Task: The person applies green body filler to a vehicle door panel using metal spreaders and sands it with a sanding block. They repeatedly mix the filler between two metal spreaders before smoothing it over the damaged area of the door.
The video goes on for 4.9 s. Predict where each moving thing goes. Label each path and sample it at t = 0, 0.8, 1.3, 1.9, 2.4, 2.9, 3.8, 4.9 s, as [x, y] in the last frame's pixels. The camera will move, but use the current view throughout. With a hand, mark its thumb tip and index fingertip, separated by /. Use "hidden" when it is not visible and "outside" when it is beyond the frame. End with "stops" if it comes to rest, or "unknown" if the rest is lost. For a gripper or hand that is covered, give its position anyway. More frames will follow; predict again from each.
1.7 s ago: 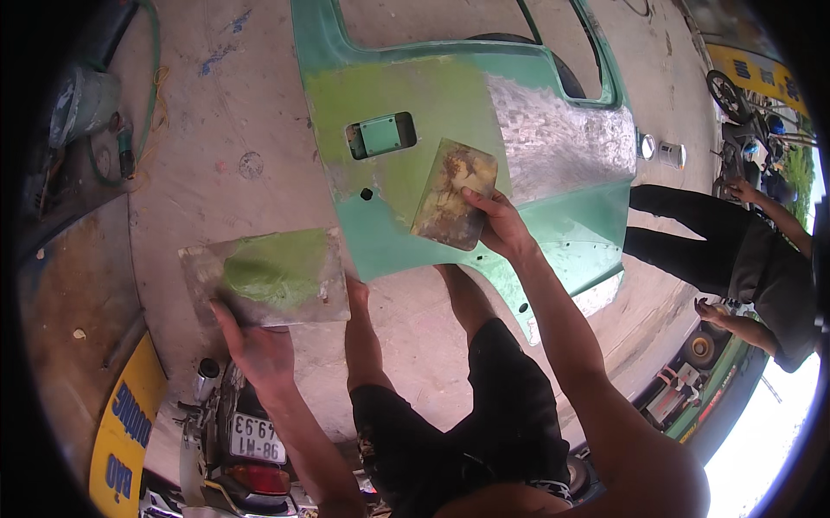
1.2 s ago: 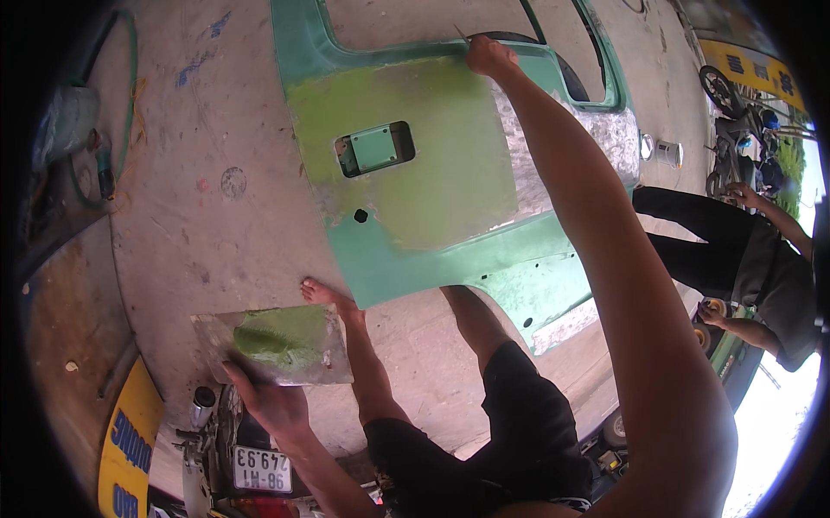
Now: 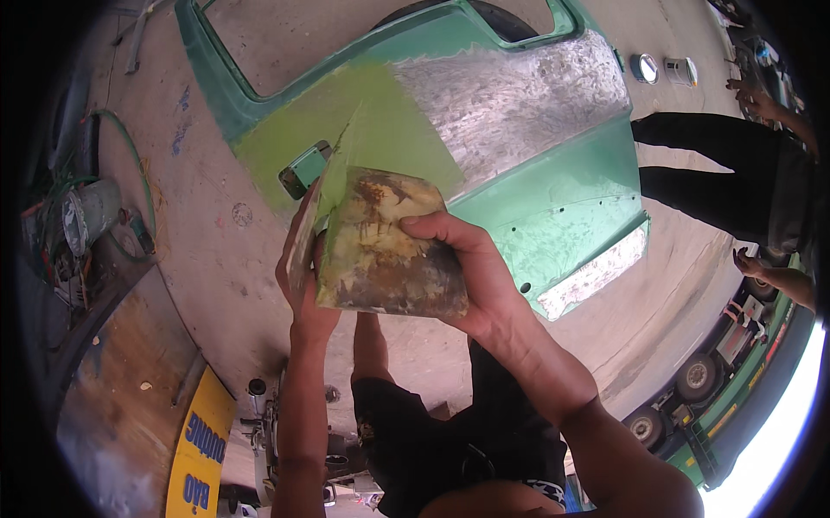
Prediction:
long gray metal spreader plate: [324, 214] [372, 255] [350, 249] [342, 260] [348, 251] [336, 246] [387, 249] [397, 226]
rusty yellow-stained metal spreader: [390, 243] [399, 71] [416, 106] [500, 172] [386, 55] [450, 201] [419, 86] [485, 41]
left hand: [330, 247]/[326, 223] [298, 267]/[326, 239] [272, 253]/[299, 231] [264, 256]/[294, 230] [269, 248]/[297, 221] [253, 243]/[290, 209] [309, 226]/[333, 212] [318, 211]/[349, 187]
right hand: [416, 220]/[383, 214] [415, 69]/[389, 64] [427, 107]/[401, 101] [506, 180]/[484, 171] [392, 46]/[391, 45] [451, 210]/[431, 200] [432, 90]/[426, 90] [497, 44]/[490, 41]

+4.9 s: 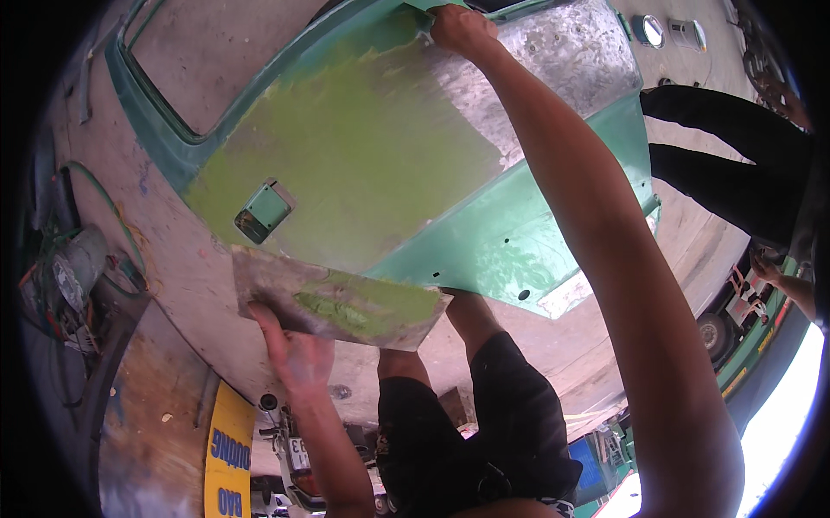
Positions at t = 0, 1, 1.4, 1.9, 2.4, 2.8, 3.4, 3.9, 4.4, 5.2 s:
long gray metal spreader plate: [338, 302] [340, 315] [343, 327] [334, 256] [430, 237] [414, 260] [345, 259] [335, 260] [324, 258] [352, 254]
rusty yellow-stained metal spreader: [428, 18] [416, 67] [380, 95] [519, 194] [520, 223] [554, 79] [412, 104] [409, 30] [496, 189] [447, 79]
left hand: [248, 312]/[278, 264] [254, 326]/[288, 288] [262, 336]/[287, 296] [286, 291]/[313, 259] [446, 266]/[431, 229] [412, 281]/[396, 254] [317, 276]/[310, 259] [306, 275]/[296, 255] [293, 273]/[281, 250] [307, 265]/[299, 235]
right hand: [443, 21]/[434, 17] [448, 66]/[412, 55] [404, 113]/[385, 107] [525, 223]/[520, 188] [537, 233]/[515, 210] [561, 92]/[547, 73] [432, 109]/[417, 94] [427, 46]/[413, 31] [504, 195]/[481, 191] [462, 89]/[441, 70]

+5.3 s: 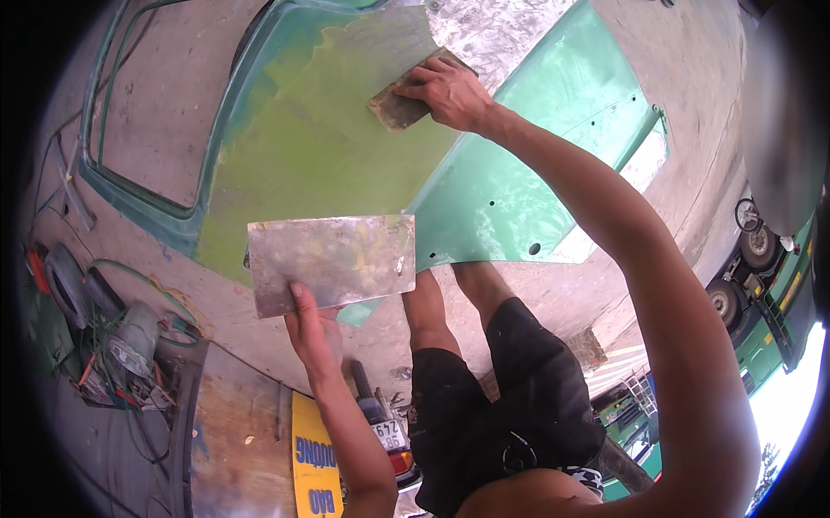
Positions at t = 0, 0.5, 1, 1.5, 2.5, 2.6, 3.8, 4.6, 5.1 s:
long gray metal spreader plate: [332, 262] [331, 264] [336, 264] [340, 261] [332, 268] [334, 269] [345, 267] [345, 309] [316, 255]
rusty yellow-stained metal spreader: [420, 89] [448, 40] [390, 20] [522, 102] [485, 145] [489, 141] [508, 40] [414, 206] [484, 233]
left hand: [291, 287]/[288, 257] [289, 291]/[285, 263] [296, 288]/[293, 263] [300, 287]/[295, 259] [291, 296]/[288, 267] [290, 297]/[289, 268] [286, 295]/[301, 260] [294, 319]/[304, 290] [281, 268]/[284, 246]
right hand: [433, 96]/[403, 88] [469, 40]/[426, 37] [407, 11]/[381, 12] [531, 106]/[500, 103] [493, 151]/[465, 143] [497, 146]/[468, 138] [534, 46]/[499, 27] [434, 223]/[418, 204] [483, 254]/[481, 242]

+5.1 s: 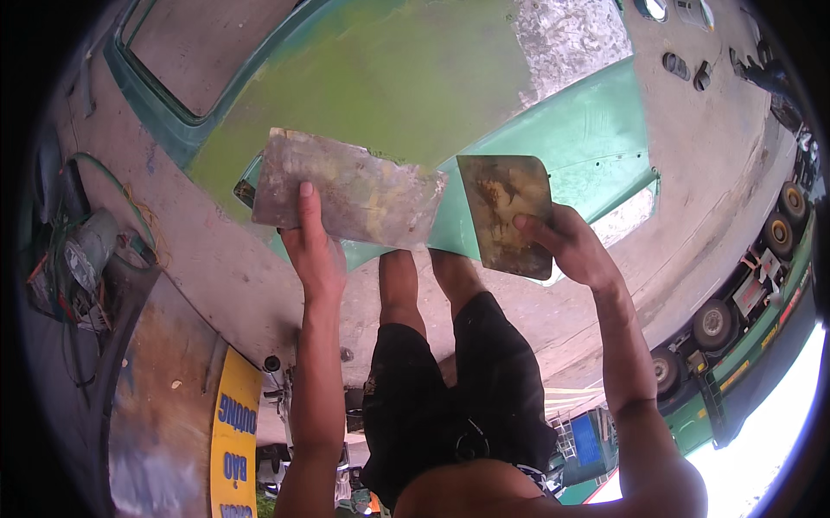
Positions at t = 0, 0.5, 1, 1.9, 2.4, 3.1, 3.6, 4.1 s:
long gray metal spreader plate: [348, 189] [418, 209] [387, 208] [367, 211] [337, 220] [339, 215] [307, 221] [354, 276]
rusty yellow-stained metal spreader: [508, 214] [554, 44] [499, 13] outside [563, 45] [545, 21] [562, 14] [486, 143]
left hand: [314, 188]/[312, 173] [414, 219]/[406, 217] [377, 210]/[366, 204] [346, 210]/[325, 201] [312, 217]/[294, 209] [309, 221]/[299, 212] [279, 229]/[272, 226] [323, 281]/[329, 270]
right hand: [508, 228]/[498, 223] [551, 62]/[536, 46] [513, 14]/[486, 3] [524, 17]/outside [582, 63]/[566, 41] [561, 41]/[548, 19] [574, 31]/[561, 11] [499, 148]/[477, 126]

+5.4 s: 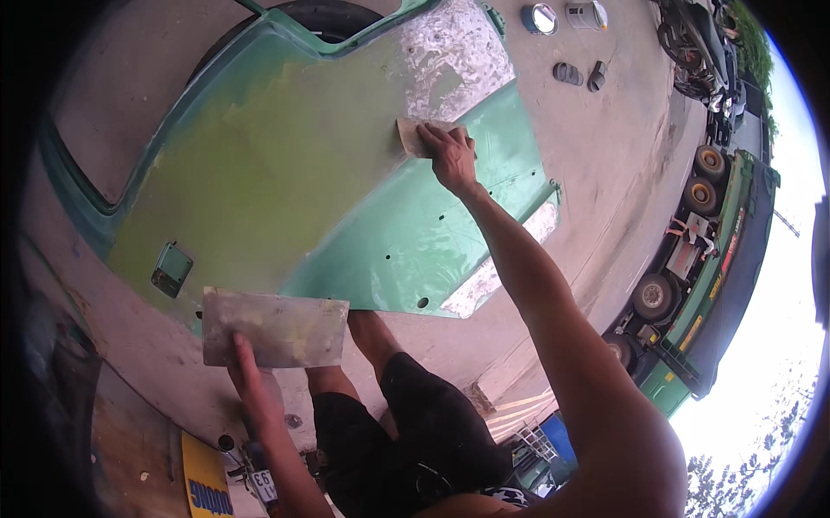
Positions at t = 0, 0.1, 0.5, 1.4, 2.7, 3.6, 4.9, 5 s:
long gray metal spreader plate: [274, 330] [279, 325] [296, 336] [326, 421] outside [626, 459] [715, 354] [720, 347]
rusty yellow-stained metal spreader: [427, 137] [437, 143] [456, 45] hidden [524, 510] [635, 467] [727, 381] [734, 380]
left hand: [248, 345]/[230, 333] [252, 332]/[235, 322] [265, 340]/[255, 337] [289, 437]/[284, 408] outside [630, 464]/[630, 450] [721, 353]/[724, 342] [728, 346]/[731, 333]
right hand: [447, 116]/[434, 95] [449, 147]/[430, 128] [451, 54]/[458, 48] [334, 340]/[324, 316] [544, 516]/[533, 500] [635, 473]/[638, 466] [719, 388]/[728, 383] [725, 385]/[734, 382]

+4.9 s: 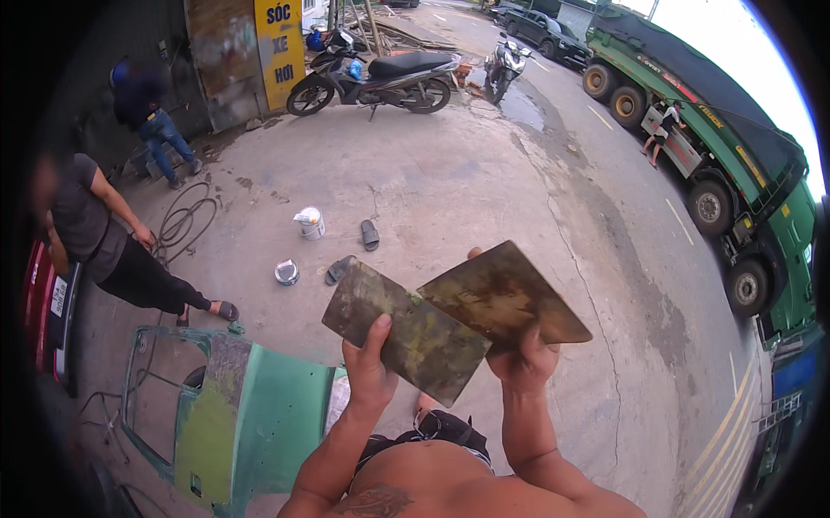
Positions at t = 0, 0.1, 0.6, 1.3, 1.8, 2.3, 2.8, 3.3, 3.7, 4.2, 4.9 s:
long gray metal spreader plate: [406, 332] [403, 311] [374, 270] [339, 241] [273, 247] [301, 256] [316, 273] [308, 246] [342, 247] [313, 221] [338, 274]
rusty yellow-stained metal spreader: [506, 298] [487, 276] [445, 269] [386, 263] [352, 260] [367, 257] [379, 244] [381, 262] [395, 224] [383, 247] [384, 233]
left hand: [388, 324]/[385, 306] [388, 299]/[384, 280] [356, 259]/[342, 248] [308, 225]/[326, 218] [271, 254]/[278, 243] [309, 262]/[313, 260] [327, 279]/[324, 274] [313, 253]/[319, 246] [354, 261]/[344, 244] [316, 233]/[319, 230] [350, 289]/[342, 281]
right hand: [524, 331]/[522, 291] [509, 312]/[499, 271] [437, 259]/[413, 240] [347, 229]/[332, 240] [358, 238]/[354, 237] [372, 233]/[376, 230] [386, 221]/[390, 218] [383, 242]/[386, 238] [403, 203]/[407, 201] [389, 226]/[391, 223] [395, 212]/[399, 208]

